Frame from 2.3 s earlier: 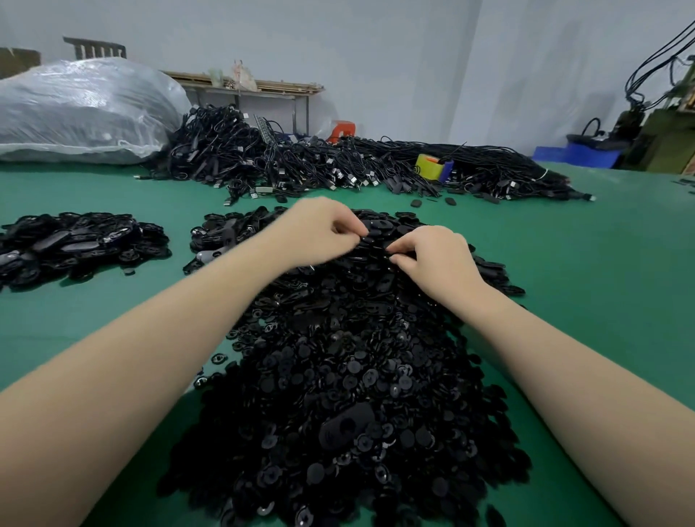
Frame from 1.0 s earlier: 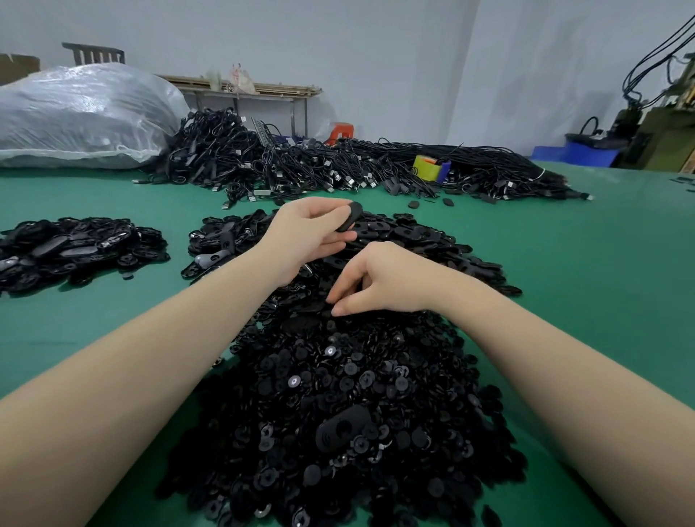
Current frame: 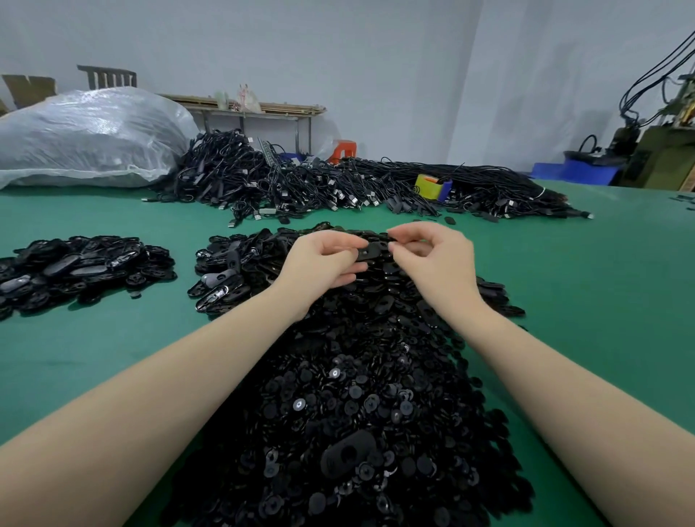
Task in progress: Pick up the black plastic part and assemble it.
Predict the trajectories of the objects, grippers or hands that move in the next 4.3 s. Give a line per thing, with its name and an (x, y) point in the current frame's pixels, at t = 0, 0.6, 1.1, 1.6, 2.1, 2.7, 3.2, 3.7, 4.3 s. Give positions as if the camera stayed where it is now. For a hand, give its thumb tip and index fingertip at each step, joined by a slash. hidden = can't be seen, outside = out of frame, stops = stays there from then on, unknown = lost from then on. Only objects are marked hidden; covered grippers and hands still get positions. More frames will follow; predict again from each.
black oval plastic shell: (372, 251) (372, 264) (374, 267) (375, 266) (374, 269) (372, 263) stops
left hand: (355, 252)/(366, 244) (366, 256)/(376, 253) (369, 255)/(378, 255) (363, 266)/(373, 257) (370, 256)/(379, 256) (369, 263)/(376, 259) (366, 258)/(376, 258) (364, 256)/(375, 256) (366, 264)/(371, 252)
right hand: (393, 246)/(387, 233) (381, 262)/(370, 254) (380, 262)/(372, 254) (384, 262)/(375, 246) (380, 264)/(372, 257) (377, 268)/(373, 254) (379, 269)/(374, 256) stops

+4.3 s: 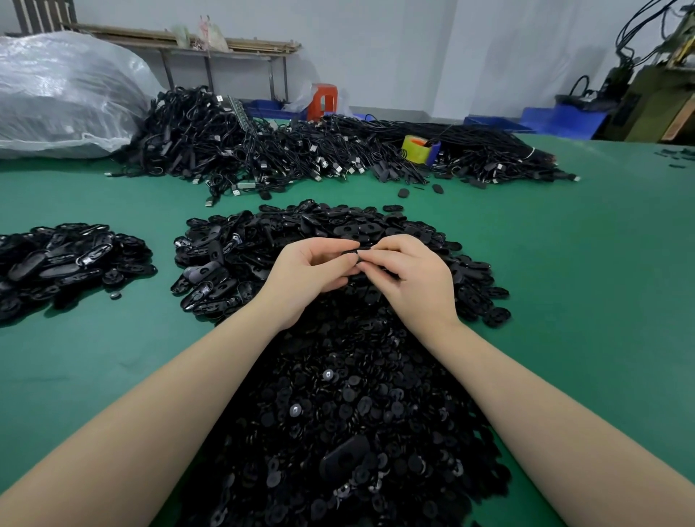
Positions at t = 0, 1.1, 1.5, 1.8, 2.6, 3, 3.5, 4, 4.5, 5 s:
black oval plastic shell: (359, 254) (361, 252) (359, 252) (363, 244) (364, 234) (365, 233) (361, 249) stops
left hand: (354, 256)/(359, 243) (354, 255)/(359, 245) (353, 255)/(358, 245) (359, 246)/(363, 236) (360, 240)/(368, 231) (354, 238)/(361, 224) (354, 252)/(370, 237) (356, 253)/(368, 237) (356, 252)/(372, 235) (359, 252)/(377, 237)
right hand: (366, 261)/(363, 251) (366, 260)/(362, 251) (364, 260)/(360, 251) (369, 252)/(365, 241) (373, 239)/(365, 225) (366, 235)/(360, 214) (369, 248)/(368, 245) (367, 255)/(368, 248) stops

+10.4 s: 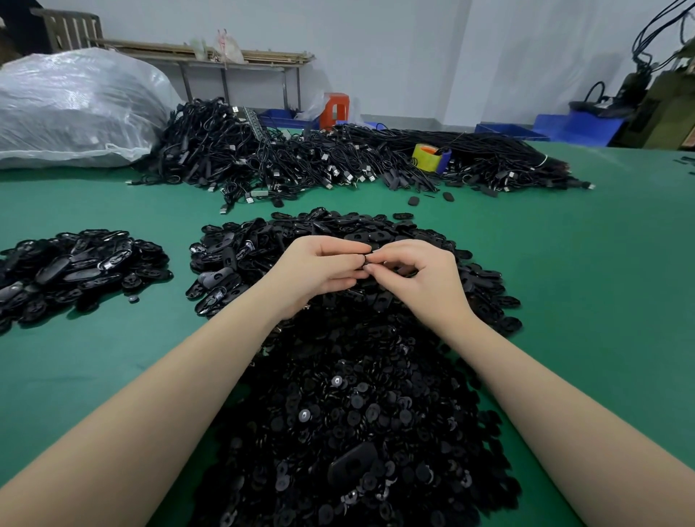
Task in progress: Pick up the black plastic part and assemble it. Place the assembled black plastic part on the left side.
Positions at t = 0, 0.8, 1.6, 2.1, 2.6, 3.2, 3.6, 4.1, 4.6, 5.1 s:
black oval plastic shell: (366, 260) (362, 271) (361, 269) (361, 265) (360, 263) (367, 257) (363, 261) (364, 262) (362, 260) (305, 216)
left hand: (362, 259)/(370, 248) (359, 267)/(373, 257) (359, 264)/(371, 255) (357, 261)/(369, 252) (355, 258)/(366, 249) (358, 263)/(364, 248) (361, 262)/(371, 247) (361, 262)/(374, 250) (360, 261)/(371, 248) (299, 218)/(300, 209)
right hand: (371, 267)/(367, 258) (370, 272)/(365, 265) (371, 274)/(366, 262) (373, 271)/(367, 260) (370, 270)/(368, 255) (366, 262)/(365, 246) (372, 263)/(367, 257) (371, 266)/(369, 260) (369, 267)/(367, 261) (393, 233)/(384, 228)

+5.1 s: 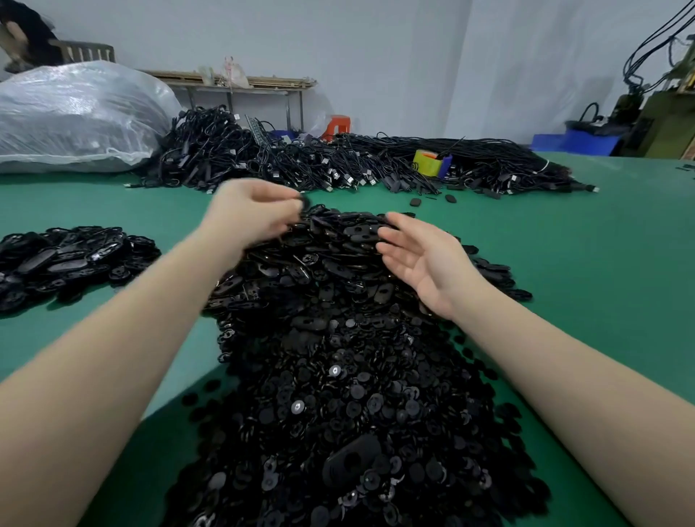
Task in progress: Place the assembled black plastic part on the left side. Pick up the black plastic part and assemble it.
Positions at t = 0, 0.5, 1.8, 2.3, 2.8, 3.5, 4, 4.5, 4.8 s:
black oval plastic shell: hidden hidden (348, 232) (334, 204) (349, 223) (341, 244) (375, 224) (371, 238) (376, 242)
left hand: (297, 205)/(298, 195) (147, 227)/(118, 215) (330, 231)/(352, 221) (341, 208)/(347, 192) (354, 229)/(359, 211) (336, 243)/(343, 232) (368, 232)/(373, 221) (359, 242)/(370, 231) (370, 245)/(378, 234)
right hand: (395, 219)/(386, 215) (348, 279)/(357, 274) (353, 238)/(353, 217) (335, 286)/(342, 273) (342, 324)/(337, 318) (342, 296)/(338, 301) (378, 236)/(379, 225) (379, 245)/(378, 235) (381, 241)/(379, 231)

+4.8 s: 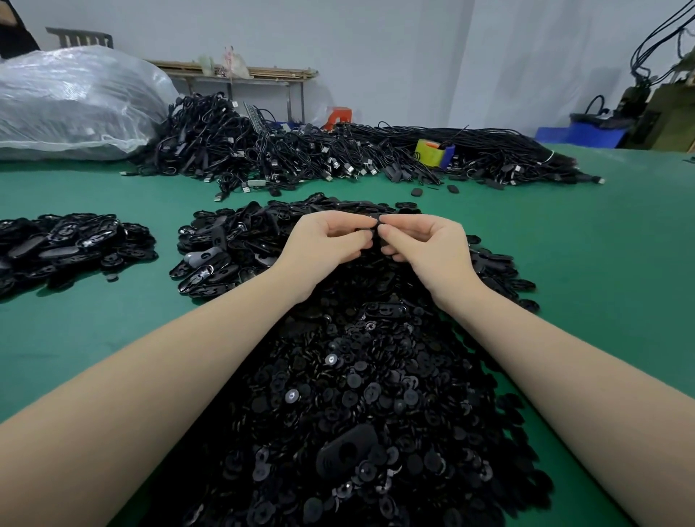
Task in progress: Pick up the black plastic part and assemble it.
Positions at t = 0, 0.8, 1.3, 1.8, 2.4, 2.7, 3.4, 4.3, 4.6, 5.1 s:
black oval plastic shell: (376, 229) (372, 224) (374, 230) (376, 226) (372, 226) (371, 229) (367, 237) (363, 240) (364, 240) (311, 187)
left hand: (369, 233)/(378, 220) (367, 224)/(374, 226) (370, 227)/(377, 229) (369, 230)/(374, 217) (368, 220)/(374, 212) (365, 220)/(373, 209) (362, 235)/(376, 221) (364, 247)/(374, 230) (363, 245)/(371, 228) (305, 193)/(303, 180)
right hand: (380, 228)/(379, 218) (375, 230)/(373, 218) (380, 230)/(376, 222) (378, 232)/(374, 227) (378, 227)/(371, 220) (375, 225)/(369, 217) (372, 239)/(369, 230) (374, 247)/(373, 238) (372, 246)/(371, 236) (412, 190)/(397, 198)

